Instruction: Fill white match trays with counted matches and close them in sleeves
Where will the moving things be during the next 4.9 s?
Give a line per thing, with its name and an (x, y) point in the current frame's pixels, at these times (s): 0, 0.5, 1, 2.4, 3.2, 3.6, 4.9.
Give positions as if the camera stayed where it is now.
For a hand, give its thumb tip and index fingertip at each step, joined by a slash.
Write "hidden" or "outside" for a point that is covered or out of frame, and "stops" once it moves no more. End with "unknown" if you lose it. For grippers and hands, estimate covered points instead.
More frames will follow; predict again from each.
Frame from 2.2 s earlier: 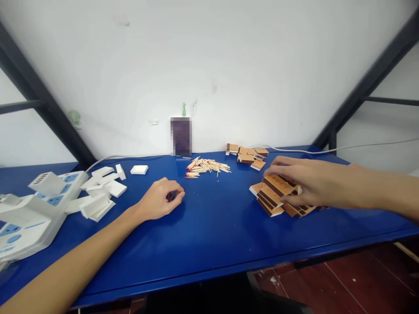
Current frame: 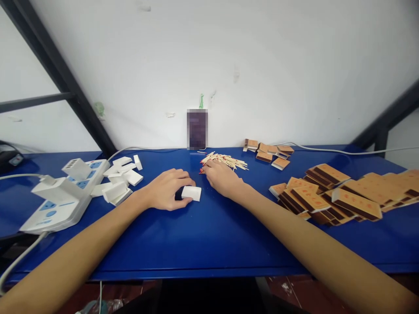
white match tray: (191, 194) (197, 202) (203, 209) stops
small bunch of red-tipped matches: hidden (206, 170) (202, 178) (206, 186) (206, 186) (206, 187) (203, 183)
left hand: (191, 199)/(195, 189) (197, 209)/(200, 199) (200, 202)/(203, 195) (194, 185)/(202, 178) (194, 183)/(198, 175) (196, 184)/(202, 176) (193, 187)/(193, 190)
right hand: (208, 172)/(204, 172) (209, 172)/(205, 167) (206, 185)/(199, 186) (224, 188)/(220, 183) (213, 188)/(208, 183) (213, 190)/(207, 186) (210, 189)/(203, 188)

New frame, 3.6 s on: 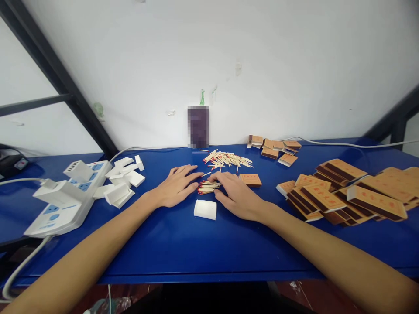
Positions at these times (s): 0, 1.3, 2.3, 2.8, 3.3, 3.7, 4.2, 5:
left hand: (198, 184)/(204, 175) (195, 187)/(196, 190) (198, 190)/(197, 193) (194, 188)/(198, 188) (194, 189)/(199, 190) (191, 192)/(202, 192) (190, 195)/(201, 195) (195, 189)/(197, 190)
right hand: (217, 190)/(210, 186) (213, 188)/(206, 187) (213, 191)/(207, 192) (214, 190)/(208, 190) (213, 191)/(207, 191) (214, 190)/(207, 189) (214, 191)/(206, 191) (209, 205)/(209, 209)

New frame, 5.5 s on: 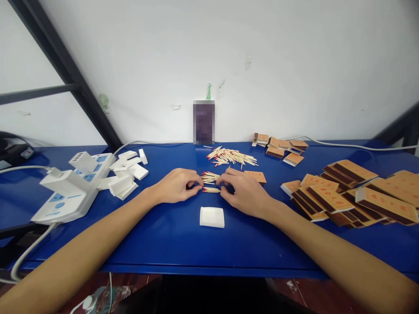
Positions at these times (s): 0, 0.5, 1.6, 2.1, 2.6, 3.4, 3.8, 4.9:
aligned bundle of red-tipped matches: (211, 190) (211, 190) (210, 190) (209, 194) (212, 199) stops
left hand: (199, 187)/(202, 189) (199, 187)/(203, 190) (198, 191)/(203, 191) (197, 170)/(193, 178) (197, 182)/(202, 183) (196, 183)/(202, 183) (195, 182)/(200, 183) (198, 187)/(204, 187)
right hand: (223, 187)/(218, 188) (221, 187)/(216, 189) (219, 190)/(215, 192) (215, 193)/(215, 195) (218, 188)/(211, 185) (217, 187)/(210, 186) (215, 186)/(210, 185) (216, 187)/(214, 189)

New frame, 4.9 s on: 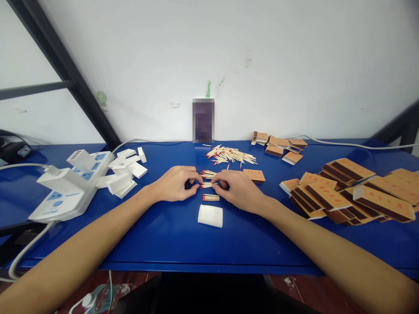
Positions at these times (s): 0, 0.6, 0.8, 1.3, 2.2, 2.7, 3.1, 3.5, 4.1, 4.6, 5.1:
left hand: (197, 186)/(203, 185) (199, 185)/(203, 186) (200, 185)/(204, 185) (195, 188)/(204, 192) (196, 177)/(200, 178) (201, 181)/(201, 183) (197, 180)/(198, 182) (194, 180)/(196, 181) (201, 182)/(200, 184) (199, 181)/(202, 182) (198, 180)/(209, 179)
right hand: (215, 185)/(213, 187) (215, 187)/(210, 189) (215, 187)/(209, 188) (216, 190)/(214, 194) (214, 179)/(210, 179) (218, 182)/(214, 184) (218, 181)/(216, 185) (217, 181)/(217, 185) (217, 186)/(217, 189) (216, 180)/(215, 184) (216, 178)/(215, 182)

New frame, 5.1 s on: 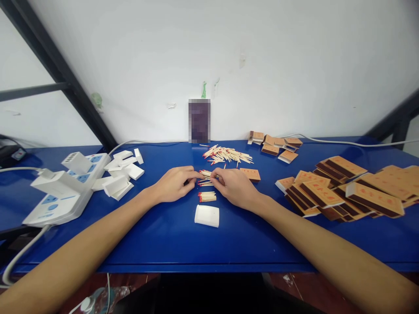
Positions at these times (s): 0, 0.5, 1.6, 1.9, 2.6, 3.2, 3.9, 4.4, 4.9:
right hand: (212, 178)/(212, 182) (213, 179)/(211, 182) (215, 180)/(212, 183) (214, 179)/(211, 182) (221, 182)/(215, 182) (213, 184)/(210, 184) (212, 185)/(212, 188) (209, 194)/(210, 196) (216, 181)/(211, 183)

